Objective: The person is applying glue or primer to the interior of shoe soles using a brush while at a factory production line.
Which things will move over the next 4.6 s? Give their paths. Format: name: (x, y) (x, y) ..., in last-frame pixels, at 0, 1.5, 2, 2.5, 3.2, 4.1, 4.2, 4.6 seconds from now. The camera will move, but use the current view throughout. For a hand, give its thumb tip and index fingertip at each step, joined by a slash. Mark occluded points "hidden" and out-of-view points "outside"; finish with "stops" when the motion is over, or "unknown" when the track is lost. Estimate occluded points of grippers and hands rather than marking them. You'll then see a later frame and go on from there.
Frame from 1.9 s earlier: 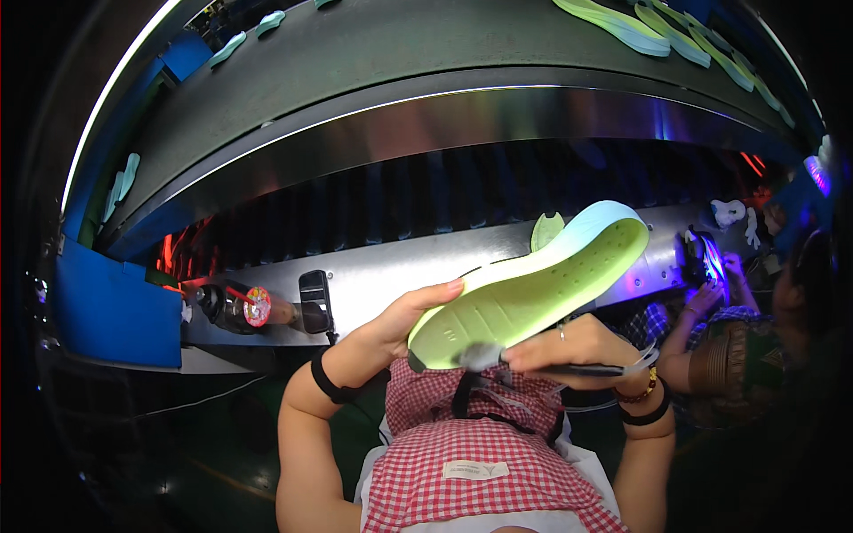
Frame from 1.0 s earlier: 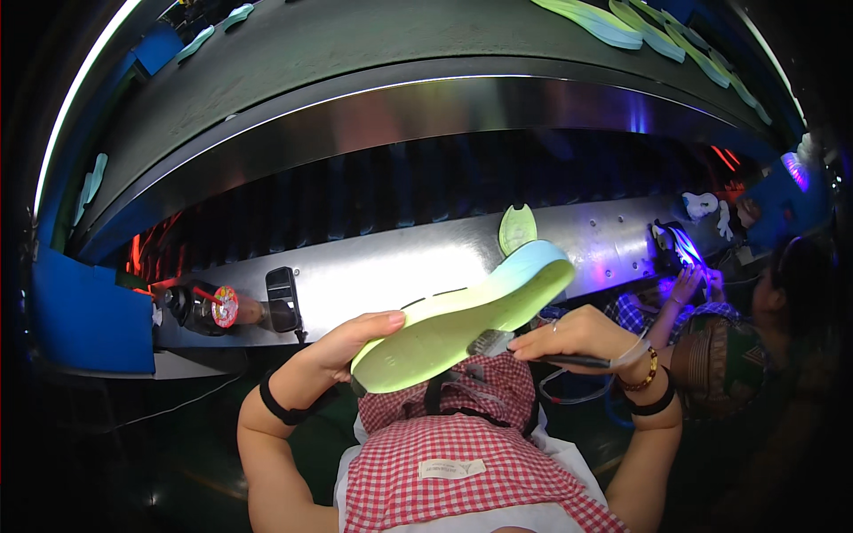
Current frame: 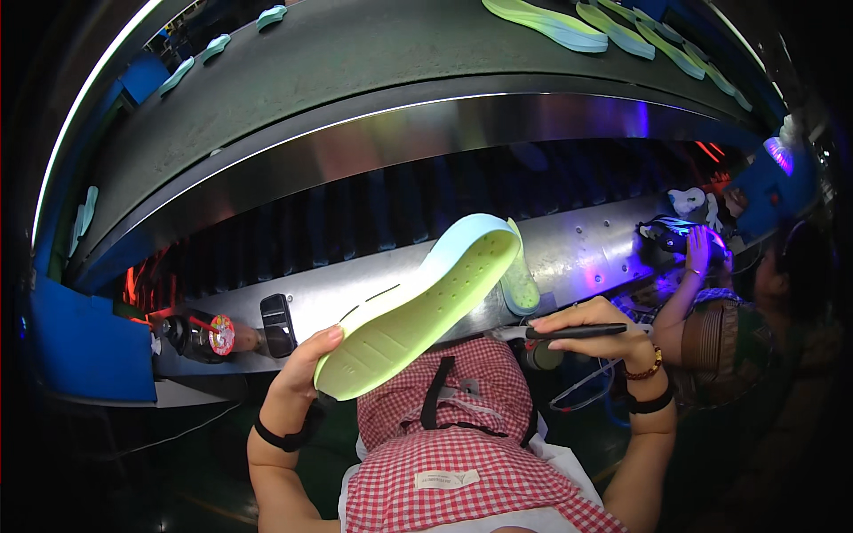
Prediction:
black-handled glue brush: (560, 332) (453, 370) (510, 259) (479, 344) (530, 309) (563, 308) (562, 307) (552, 304)
green and blue shoe sole: (420, 312) (438, 279) (441, 291) (432, 271) (430, 275) (491, 23) (494, 21) (514, 17)
left hand: (340, 330)/(369, 327) (388, 298)/(420, 292) (386, 309)/(420, 302) (379, 295)/(417, 285) (379, 301)/(415, 291) (476, 4)/(492, 14) (483, 4)/(498, 14) (468, 14)/(502, 13)
right hand: (555, 345)/(540, 328) (446, 375)/(441, 353) (501, 267)/(498, 255) (486, 341)/(473, 335) (562, 296)/(534, 301) (589, 306)/(571, 305) (588, 306)/(570, 304) (574, 307)/(558, 304)

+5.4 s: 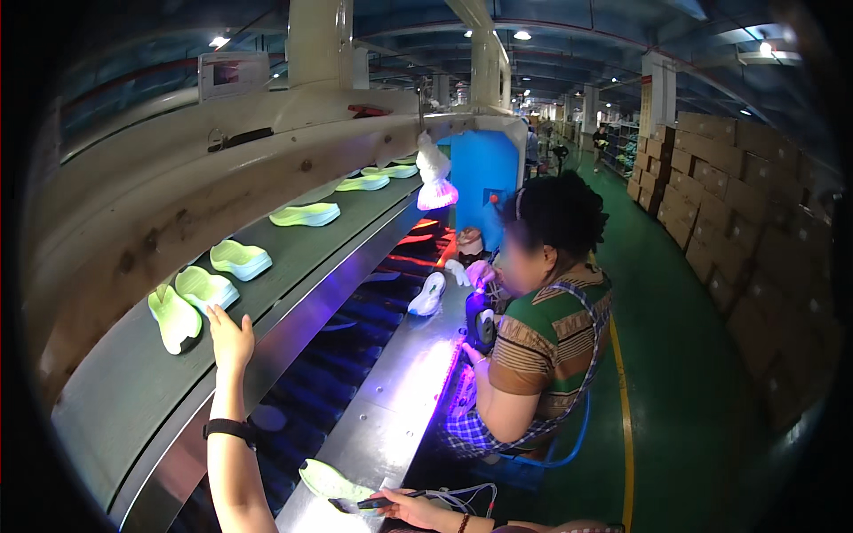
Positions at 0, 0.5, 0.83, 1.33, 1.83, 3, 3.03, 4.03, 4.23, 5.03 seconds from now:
black-handled glue brush: (371, 504) (375, 494) (382, 507) (404, 483) (373, 491) (342, 509) (338, 512) (289, 515) outside outside
green and blue shoe sole: (207, 289) (210, 290) (210, 310) (303, 502) outside outside outside outside outside outside
left hand: (246, 317)/(213, 303) (253, 307)/(218, 288) (257, 330)/(233, 308) outside outside outside outside/(308, 530) outside/(299, 528) outside/(291, 529) outside/(282, 532)
right hand: (386, 493)/(373, 498) (391, 494)/(380, 495) (394, 507)/(383, 505) (390, 487)/(389, 483) (374, 491)/(371, 484) (343, 510)/(333, 504) (340, 514)/(329, 507) (285, 524)/(278, 517) outside outside

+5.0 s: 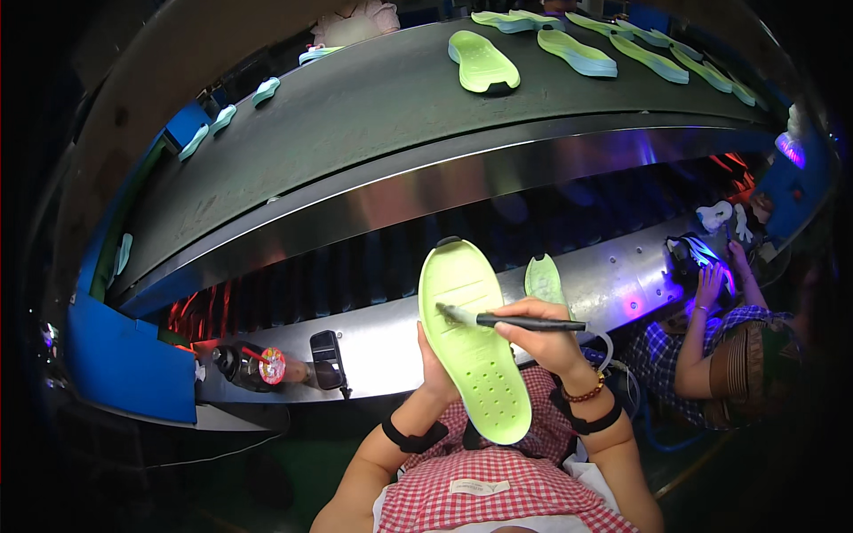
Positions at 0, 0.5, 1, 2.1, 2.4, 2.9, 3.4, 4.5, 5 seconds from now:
black-handled glue brush: (509, 321) (520, 358) (529, 382) (531, 381) (543, 389) (554, 381) (561, 372) (575, 389) (536, 319)
green and blue shoe sole: (472, 341) (433, 314) (388, 301) (456, 244) (514, 270) (531, 319) (519, 329) (466, 319) (488, 335)
left hand: (423, 319)/(477, 305) (374, 321)/(450, 285) (331, 326)/(403, 269) (415, 315)/(460, 289) (440, 313)/(484, 308) (467, 326)/(494, 334) (442, 322)/(472, 329) (378, 302)/(425, 300) (439, 305)/(492, 290)
right hand: (495, 342)/(488, 325) (504, 369)/(494, 350) (516, 389)/(507, 373) (523, 385)/(512, 367) (533, 395)/(520, 380) (551, 391)/(536, 382) (559, 384)/(546, 375) (567, 399)/(564, 383) (524, 326)/(521, 316)

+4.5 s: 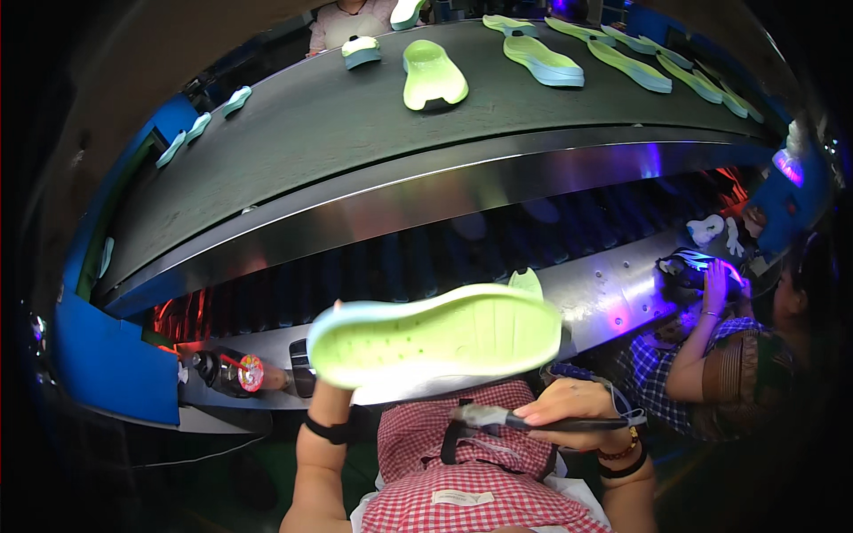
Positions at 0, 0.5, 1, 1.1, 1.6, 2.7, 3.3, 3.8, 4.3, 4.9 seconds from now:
black-handled glue brush: (540, 422) (508, 342) (514, 381) (502, 359) (537, 389) (519, 363) (527, 390) (531, 390) (520, 428) (553, 408)
green and blue shoe sole: (435, 338) (459, 355) (438, 336) (452, 342) (415, 323) (411, 289) (464, 253) (482, 252) (523, 275) (529, 358)
left hand: (345, 319)/(393, 318) (409, 322)/(464, 308) (380, 317)/(435, 294) (389, 319)/(447, 295) (344, 316)/(403, 272) (343, 303)/(405, 261) (399, 317)/(454, 289) (412, 311)/(457, 290) (434, 305)/(477, 298) (466, 343)/(488, 352)
right hand: (531, 431)/(527, 416) (494, 349)/(492, 337) (503, 388)/(496, 372) (492, 378)/(486, 362) (511, 400)/(503, 385) (513, 370)/(505, 355) (512, 397)/(506, 379) (518, 395)/(511, 380) (515, 431)/(504, 417) (550, 417)/(533, 418)

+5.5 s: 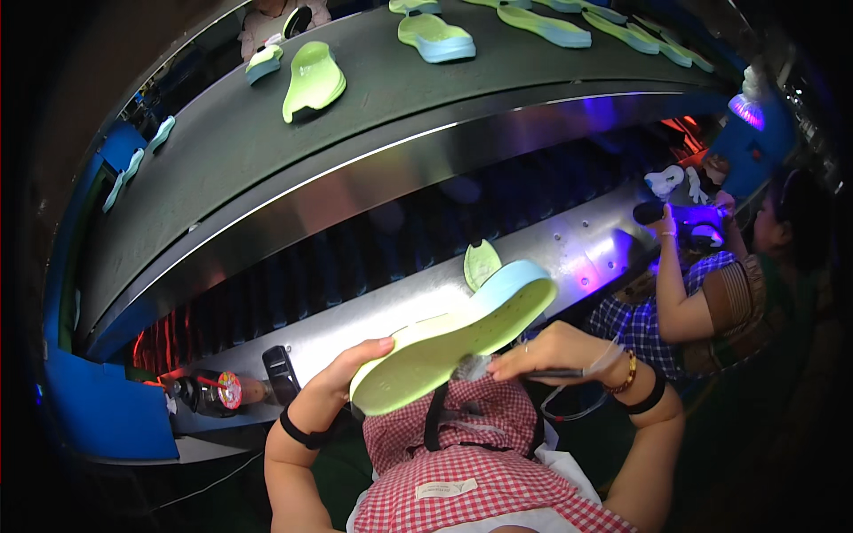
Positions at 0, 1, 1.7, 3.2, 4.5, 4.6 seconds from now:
black-handled glue brush: (520, 372) (500, 325) (458, 353) (502, 314) (504, 306) (502, 306)
green and blue shoe sole: (453, 341) (452, 320) (437, 324) (358, 45) stops
left hand: (387, 341)/(412, 346) (404, 339)/(431, 335) (405, 341)/(423, 336) (295, 202)/(281, 187) (294, 193)/(283, 173) (292, 193)/(282, 174)
right hand: (522, 384)/(502, 381) (491, 333)/(485, 326) (453, 361)/(454, 345) (530, 308)/(508, 310) (523, 300)/(504, 298) (523, 301)/(504, 299)

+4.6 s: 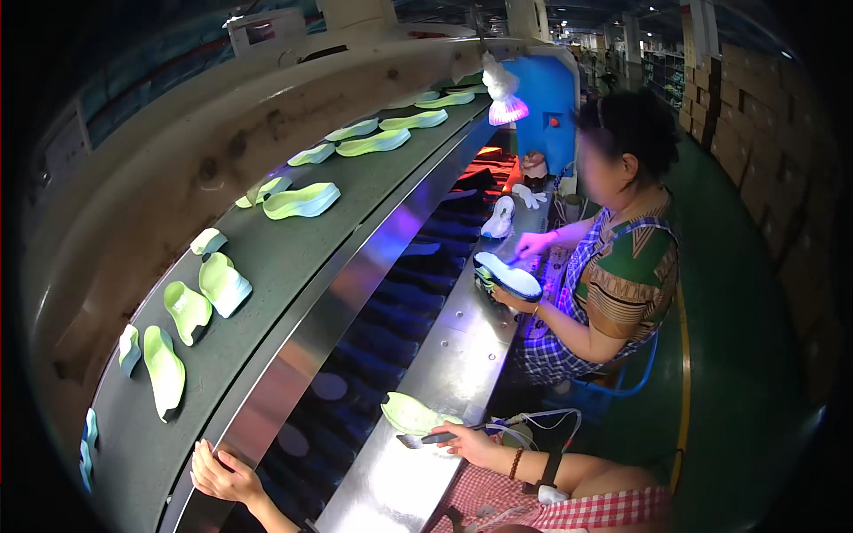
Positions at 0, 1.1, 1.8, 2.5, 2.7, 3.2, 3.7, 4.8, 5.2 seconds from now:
black-handled glue brush: (435, 437) (447, 431) (459, 431) (459, 437) (455, 436) (459, 437) (455, 430) (395, 431) (376, 422)
green and blue shoe sole: (187, 312) (187, 312) (196, 324) (200, 314) (210, 301) (197, 327) stops
green and blue shoe sole: (224, 284) (224, 284) (224, 284) (224, 284) (224, 284) (231, 280) (261, 368) (364, 456) (393, 474)
left hand: (216, 455)/(200, 443) (195, 367)/(174, 362) (213, 329)/(165, 322) (224, 336)/(183, 338) (236, 331)/(191, 322) (261, 309)/(245, 303) (277, 418)/(265, 411) unknown
right hand: (446, 422)/(432, 431) (462, 412)/(449, 424) (472, 417)/(461, 428) (470, 419)/(458, 432) (469, 418)/(456, 431) (472, 420)/(458, 432) (466, 420)/(456, 425) (394, 439)/(387, 431) (372, 430)/(366, 423)

